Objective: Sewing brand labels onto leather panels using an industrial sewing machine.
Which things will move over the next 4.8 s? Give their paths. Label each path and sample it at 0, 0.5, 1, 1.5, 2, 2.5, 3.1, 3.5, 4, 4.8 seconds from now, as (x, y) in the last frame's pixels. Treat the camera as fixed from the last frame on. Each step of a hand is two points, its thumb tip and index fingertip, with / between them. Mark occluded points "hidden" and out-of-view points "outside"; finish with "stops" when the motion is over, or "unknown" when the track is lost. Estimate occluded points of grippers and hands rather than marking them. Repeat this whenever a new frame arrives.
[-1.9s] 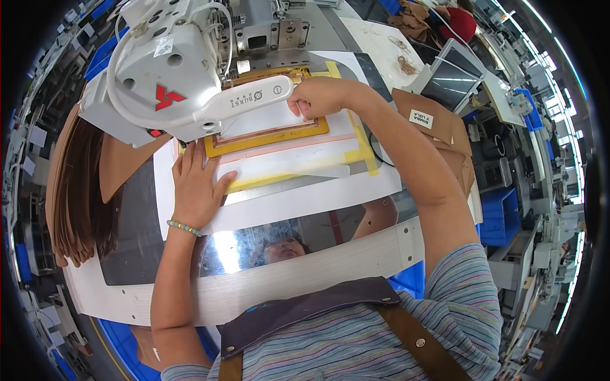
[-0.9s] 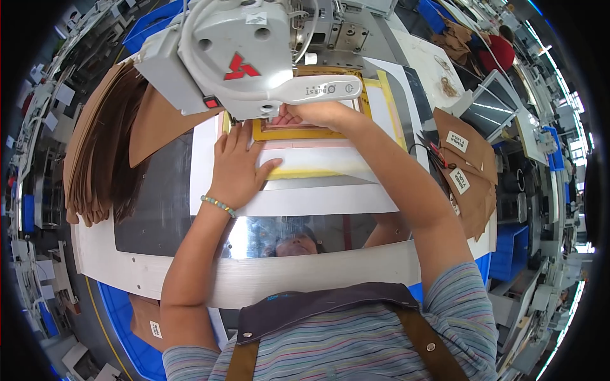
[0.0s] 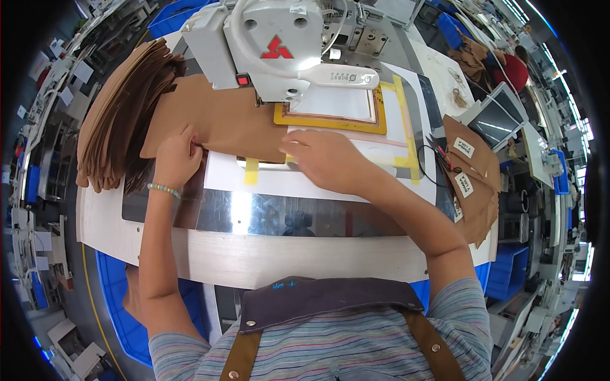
large brown leather panel: (217, 119) (213, 124) (223, 125) (250, 115) (336, 100) (342, 102) (344, 101) (344, 101) (338, 100) (329, 101)
left hand: (193, 148)/(193, 140) (151, 174)/(157, 157) (151, 177)/(159, 159) (173, 158)/(177, 150) (252, 128)/(259, 120) (257, 148)/(258, 118) (252, 146)/(254, 119) (248, 145)/(251, 119) (247, 144)/(249, 117) (261, 148)/(255, 116)
right hand: (295, 162)/(291, 154) (281, 156)/(272, 148) (293, 168)/(291, 165) (321, 144)/(319, 141) (410, 146)/(409, 144) (398, 157)/(401, 138) (410, 148)/(410, 134) (405, 146)/(401, 141) (403, 143)/(398, 138) (409, 155)/(407, 138)

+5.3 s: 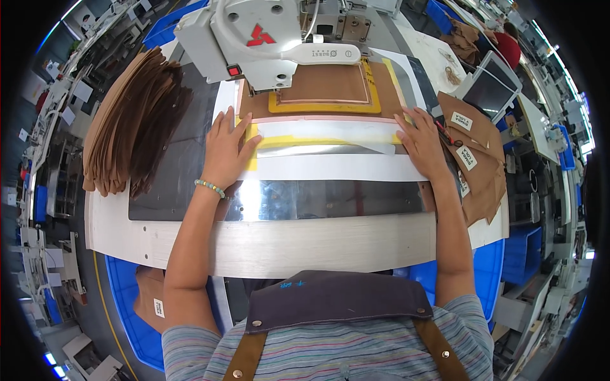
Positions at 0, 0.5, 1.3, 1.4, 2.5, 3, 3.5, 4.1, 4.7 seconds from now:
large brown leather panel: (319, 84) (327, 86) (299, 89) (299, 89) (299, 89) (299, 89) (269, 101) (355, 92) (406, 75)
small brown piece with white brand label: (467, 118) (467, 118) (461, 120) (463, 121) (342, 110) (341, 112) (334, 87) (314, 85) (312, 82)
left hand: (258, 139)/(248, 116) (251, 142)/(246, 117) (359, 303)/(381, 287) (375, 338)/(400, 318) (286, 133)/(289, 105) (245, 121)/(235, 103) (254, 105)/(254, 96) (272, 95)/(278, 86) (252, 93)/(258, 86)
right hand: (401, 134)/(399, 118) (398, 136)/(399, 119) (466, 121)/(471, 120) (467, 124)/(473, 124) (347, 119)/(356, 114) (348, 123)/(352, 122) (352, 89)/(351, 89) (324, 84)/(310, 81) (295, 106)/(277, 105)

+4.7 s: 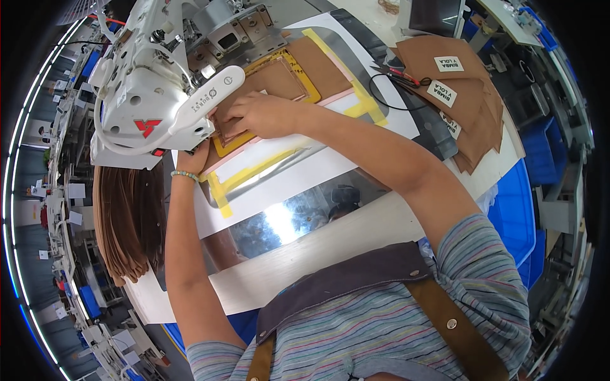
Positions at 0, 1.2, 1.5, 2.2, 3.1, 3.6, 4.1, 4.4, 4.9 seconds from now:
small brown piece with white brand label: (250, 97) (260, 116) (265, 97) (266, 121) (282, 128) (283, 128) (275, 128) (262, 138) (234, 150)
left hand: (207, 133)/(210, 123) (220, 131)/(217, 118) (225, 133)/(223, 120) (201, 144)/(200, 137) (245, 174)/(248, 153) (268, 166)/(266, 140) (284, 157)/(279, 132) (280, 158)/(272, 133) (270, 159)/(260, 133)
right hand: (245, 129)/(229, 137) (248, 127)/(236, 129) (247, 125)/(238, 127) (245, 121)/(231, 124) (318, 112)/(306, 104) (318, 115)/(306, 104) (308, 120)/(295, 107) (296, 125)/(284, 113) (275, 137)/(265, 125)

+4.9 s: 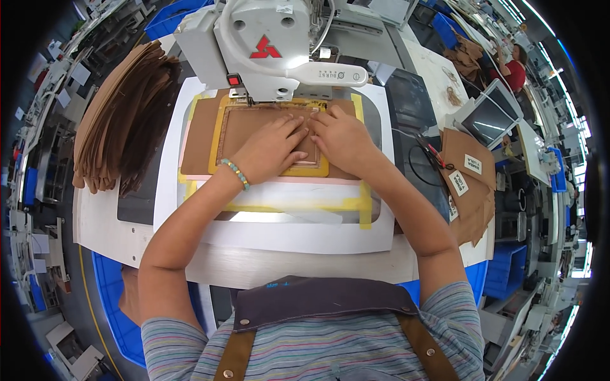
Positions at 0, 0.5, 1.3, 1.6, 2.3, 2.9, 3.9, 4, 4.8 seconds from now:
large brown leather panel: (200, 135) (200, 135) (200, 135) (200, 135) (200, 135) (200, 135) (200, 135) (200, 135) (325, 109)
small brown piece with white brand label: (262, 129) (238, 130) (235, 130) (235, 129) (237, 117) (230, 103) (239, 101) (239, 101) (321, 100)
left hand: (302, 156)/(305, 129) (282, 148)/(286, 126) (261, 176)/(270, 149) (253, 176)/(264, 148) (257, 167)/(269, 143) (260, 135)/(270, 116) (186, 110)/(183, 94) (186, 112)/(187, 97) (258, 108)/(251, 102)
right hand: (315, 140)/(313, 125) (297, 146)/(294, 127) (284, 184)/(272, 165) (283, 185)/(275, 167) (308, 147)/(305, 131) (313, 144)/(309, 132) (302, 173)/(286, 172) (323, 171)/(306, 169) (340, 173)/(344, 170)

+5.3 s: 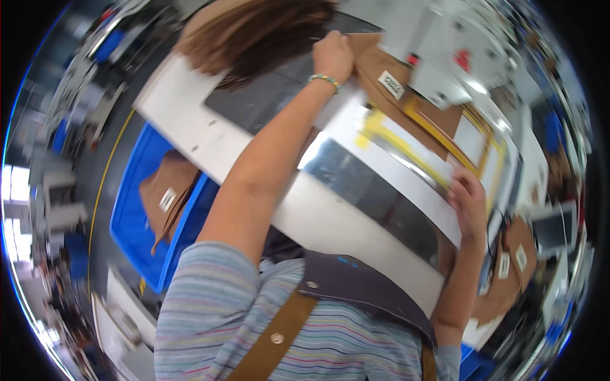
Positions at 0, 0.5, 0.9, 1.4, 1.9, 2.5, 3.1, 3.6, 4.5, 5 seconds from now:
large brown leather panel: (396, 84) (173, 122) (172, 190) (160, 181) (206, 164) hidden hidden hidden hidden hidden
small brown piece with white brand label: (393, 82) (169, 133) (167, 203) hidden hidden hidden hidden hidden hidden hidden
left hand: (346, 36)/(342, 43) (122, 168)/(118, 180) (153, 228)/(144, 223) (190, 179)/(179, 159) (352, 118)/(366, 95) (385, 143)/(395, 112) (398, 144)/(402, 112) (399, 142)/(402, 113) (400, 140)/(403, 110) (355, 94)/(368, 65)
right hand: (453, 182)/(451, 177) (456, 179)/(453, 171) (451, 182)/(447, 174) (455, 182)/(452, 172) (452, 123)/(452, 118) (429, 125)/(434, 122) (455, 138)/(459, 136) (470, 158)/(468, 152) (472, 126)/(466, 126) (444, 154)/(431, 138)

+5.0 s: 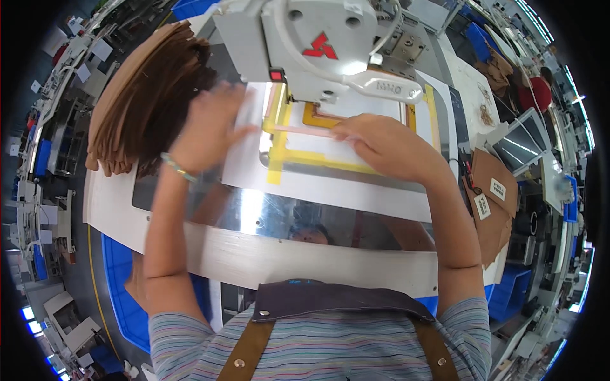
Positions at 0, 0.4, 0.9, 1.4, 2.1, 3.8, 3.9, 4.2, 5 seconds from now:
large brown leather panel: (129, 81) (147, 52) (138, 55) (146, 109) (213, 122) (383, 108) (382, 108) (376, 105) (371, 105)
left hand: (246, 128)/(245, 92) (124, 70)/(124, 64) (124, 73)/(122, 74) (184, 142)/(200, 124) (150, 188)/(151, 181) (275, 140)/(284, 114) (275, 141)/(284, 115) (274, 137)/(280, 111) (276, 140)/(277, 117)
right hand: (358, 144)/(337, 133) (300, 380)/outside (345, 255)/(333, 253) (336, 205)/(318, 195) (283, 144)/(276, 141) (423, 166)/(433, 150) stops

